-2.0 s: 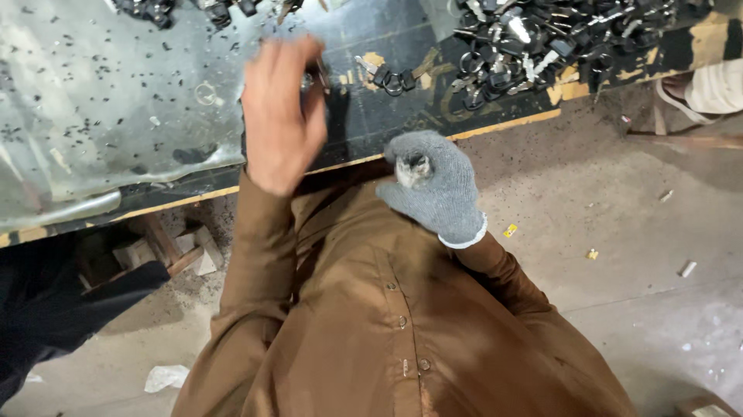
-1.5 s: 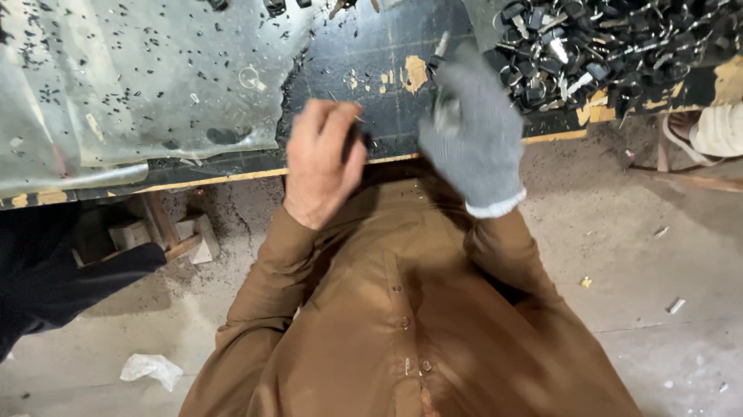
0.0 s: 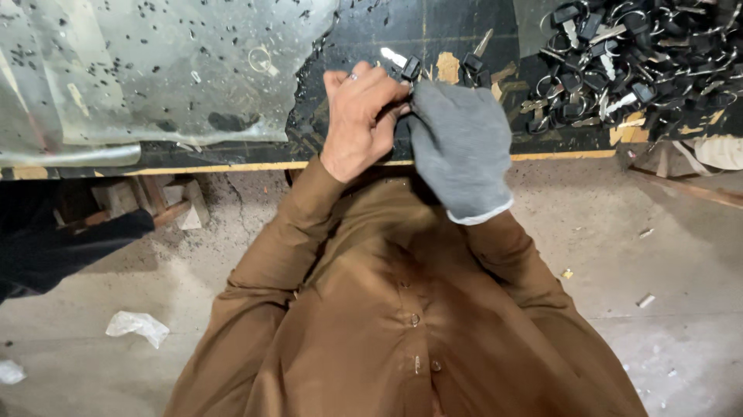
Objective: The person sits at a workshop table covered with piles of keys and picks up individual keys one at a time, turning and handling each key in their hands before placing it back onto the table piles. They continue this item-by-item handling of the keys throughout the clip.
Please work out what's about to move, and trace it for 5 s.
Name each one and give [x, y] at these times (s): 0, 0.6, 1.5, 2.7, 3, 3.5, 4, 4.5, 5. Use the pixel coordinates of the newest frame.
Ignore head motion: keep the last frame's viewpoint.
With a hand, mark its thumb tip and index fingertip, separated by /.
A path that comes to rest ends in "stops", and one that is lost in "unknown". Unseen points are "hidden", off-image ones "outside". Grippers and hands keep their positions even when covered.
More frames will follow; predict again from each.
trimming knife with taped handle: hidden [433, 128] hidden hidden [488, 133] [488, 132] [492, 97] hidden hidden
black-headed keys on a ring: [406, 72] [406, 59] [405, 66] [396, 59] [373, 77] hidden hidden hidden hidden
black-headed keys on a ring: [474, 65] [474, 65] [474, 65] [474, 65] [474, 65] [449, 45] [428, 59] [414, 81] [420, 66]
left hand: [403, 107]/[406, 96] [384, 86]/[373, 33] [390, 107]/[370, 59] [377, 114]/[370, 77] [359, 85]/[356, 30] [428, 59]/[445, 27] [411, 80]/[426, 58] [389, 101]/[406, 86] [399, 95]/[407, 79]
right hand: [419, 116]/[421, 104] [428, 135]/[434, 104] [406, 117]/[409, 90] [391, 109]/[386, 80] [503, 114]/[502, 73] [447, 146]/[482, 102] [460, 93]/[498, 57] [417, 109]/[420, 79] [418, 103]/[421, 78]

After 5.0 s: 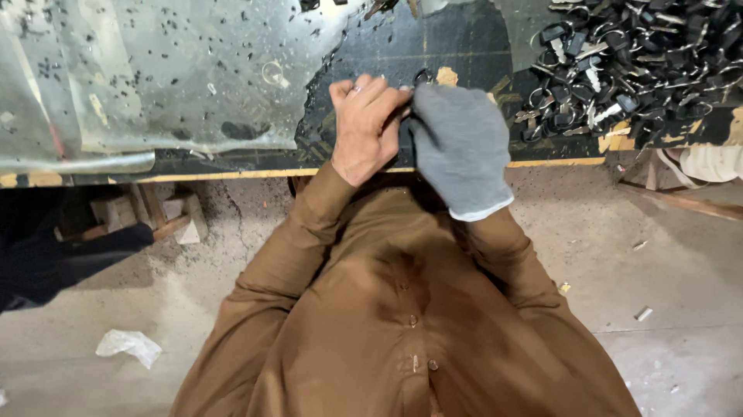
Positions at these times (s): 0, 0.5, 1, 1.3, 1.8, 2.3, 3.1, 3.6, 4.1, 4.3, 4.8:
trimming knife with taped handle: hidden hidden [479, 130] [458, 146] [481, 96] [428, 117] hidden hidden hidden [411, 133] [480, 134]
black-headed keys on a ring: [418, 83] [409, 86] [387, 98] [415, 151] [432, 87] [421, 89] [402, 74] [405, 76] [390, 88] [394, 95] [602, 0]
left hand: [399, 110]/[406, 95] [391, 108]/[402, 89] [372, 102]/[370, 70] [408, 152]/[405, 113] [411, 112]/[426, 87] [391, 113]/[403, 101] [388, 101]/[401, 74] [394, 105]/[387, 62] [377, 123]/[370, 89] [375, 129]/[373, 95] [496, 42]/outside
right hand: [417, 117]/[419, 94] [413, 119]/[414, 95] [481, 100]/[485, 54] [421, 155]/[453, 94] [453, 97]/[499, 49] [423, 121]/[431, 90] [414, 108]/[414, 91] [408, 114]/[410, 89] [393, 134]/[391, 106] [422, 118]/[412, 92] [454, 146]/[496, 96]

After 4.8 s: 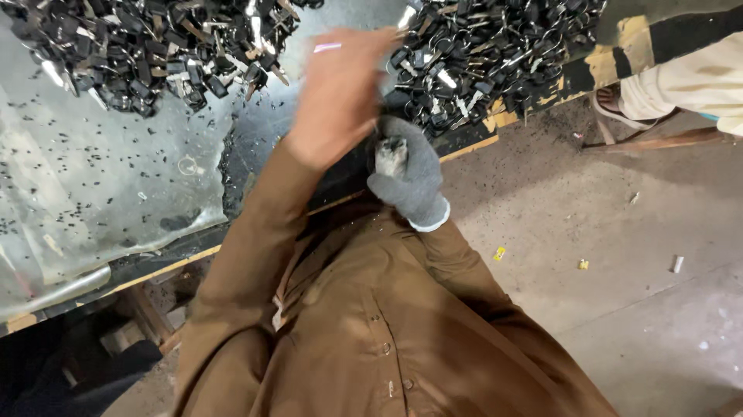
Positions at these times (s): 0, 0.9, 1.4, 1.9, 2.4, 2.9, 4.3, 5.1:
trimming knife with taped handle: [391, 156] [371, 154] [345, 194] [341, 183] [337, 171] [332, 159] hidden [397, 161]
black-headed keys on a ring: hidden [323, 107] [315, 209] [301, 133] [296, 143] [315, 136] [303, 143] [410, 28]
left hand: [361, 84]/[387, 33] [331, 111]/[334, 76] [322, 211]/[323, 194] [297, 161]/[293, 150] [289, 182]/[288, 173] [310, 166]/[308, 154] [303, 178]/[274, 151] [404, 79]/outside
right hand: [375, 174]/[390, 122] [356, 175]/[364, 128] [326, 212]/[317, 173] [322, 179]/[327, 145] [307, 183]/[308, 157] [326, 161]/[323, 141] [310, 177]/[297, 160] [373, 179]/[392, 125]

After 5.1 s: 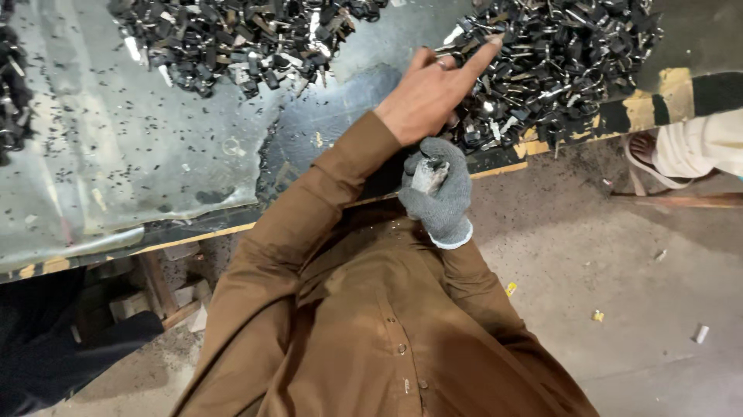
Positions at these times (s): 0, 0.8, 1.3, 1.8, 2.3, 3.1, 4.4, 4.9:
trimming knife with taped handle: [428, 176] [396, 185] [402, 205] [383, 166] [373, 162] [376, 153] [362, 163] [390, 165]
black-headed keys on a ring: hidden [364, 195] [378, 211] [358, 142] [358, 148] [354, 136] [349, 146] [338, 152]
left hand: [446, 100]/[495, 31] [367, 200]/[373, 187] [369, 225]/[380, 210] [354, 160]/[353, 149] [350, 168]/[352, 151] [355, 156]/[351, 150] [342, 172]/[330, 142] [341, 184]/[326, 157]
right hand: [402, 190]/[429, 142] [375, 199]/[369, 165] [382, 219]/[384, 170] [377, 167]/[382, 155] [367, 167]/[362, 150] [364, 159]/[367, 134] [351, 169]/[346, 152] [348, 183]/[342, 159]

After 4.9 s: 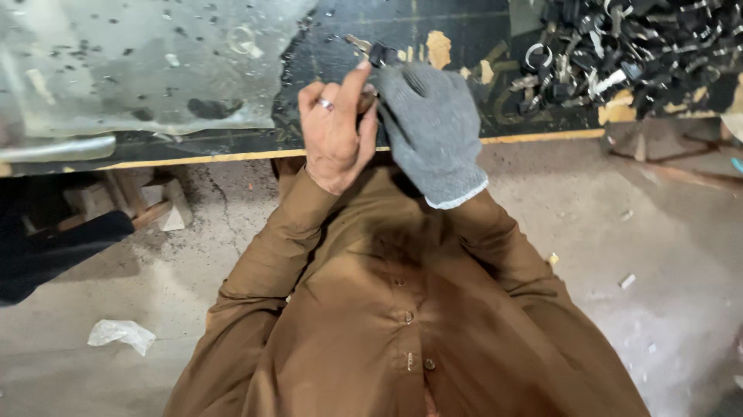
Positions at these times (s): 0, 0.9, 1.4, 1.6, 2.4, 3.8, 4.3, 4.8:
trimming knife with taped handle: [445, 93] [501, 107] [482, 111] [474, 111] [431, 115] [441, 110] [454, 145] [431, 119]
black-headed keys on a ring: hidden hidden outside [369, 43] [417, 57] [392, 55] [414, 155] [413, 61]
right hand: [384, 107]/[384, 73] [486, 116]/[520, 51] [448, 121]/[493, 60] [432, 124]/[482, 68] [425, 118]/[436, 84] [432, 110]/[445, 72] [423, 146]/[450, 91] [427, 126]/[440, 91]

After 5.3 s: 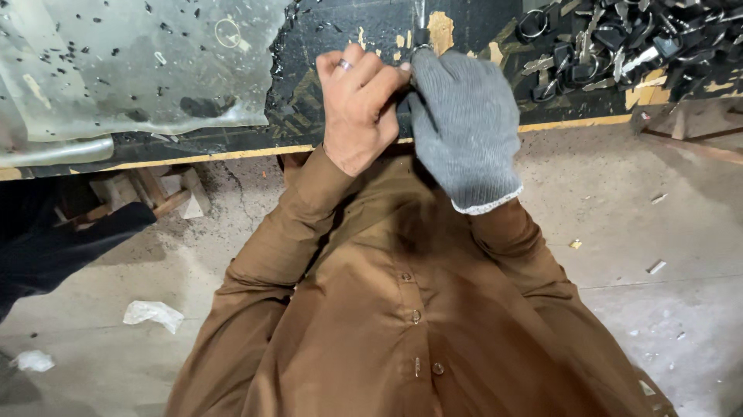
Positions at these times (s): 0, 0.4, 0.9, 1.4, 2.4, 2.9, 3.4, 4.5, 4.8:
trimming knife with taped handle: [440, 94] [442, 85] [439, 75] [436, 62] hidden hidden hidden [430, 119] [457, 106]
black-headed keys on a ring: [417, 49] [424, 45] [423, 35] [417, 24] [409, 12] [392, 31] [396, 34] [393, 138] [406, 128]
left hand: [389, 85]/[405, 73] [397, 72]/[405, 58] [401, 78]/[405, 61] [398, 51]/[401, 42] [392, 65]/[389, 15] [378, 68]/[376, 24] [381, 77]/[373, 33] [391, 154]/[400, 130] [400, 143]/[388, 124]
right hand: [417, 100]/[417, 74] [431, 89]/[440, 61] [420, 83]/[421, 70] [423, 73]/[434, 51] [403, 62]/[397, 31] [392, 81]/[388, 49] [393, 87]/[389, 55] [404, 134]/[407, 80] [425, 123]/[440, 61]

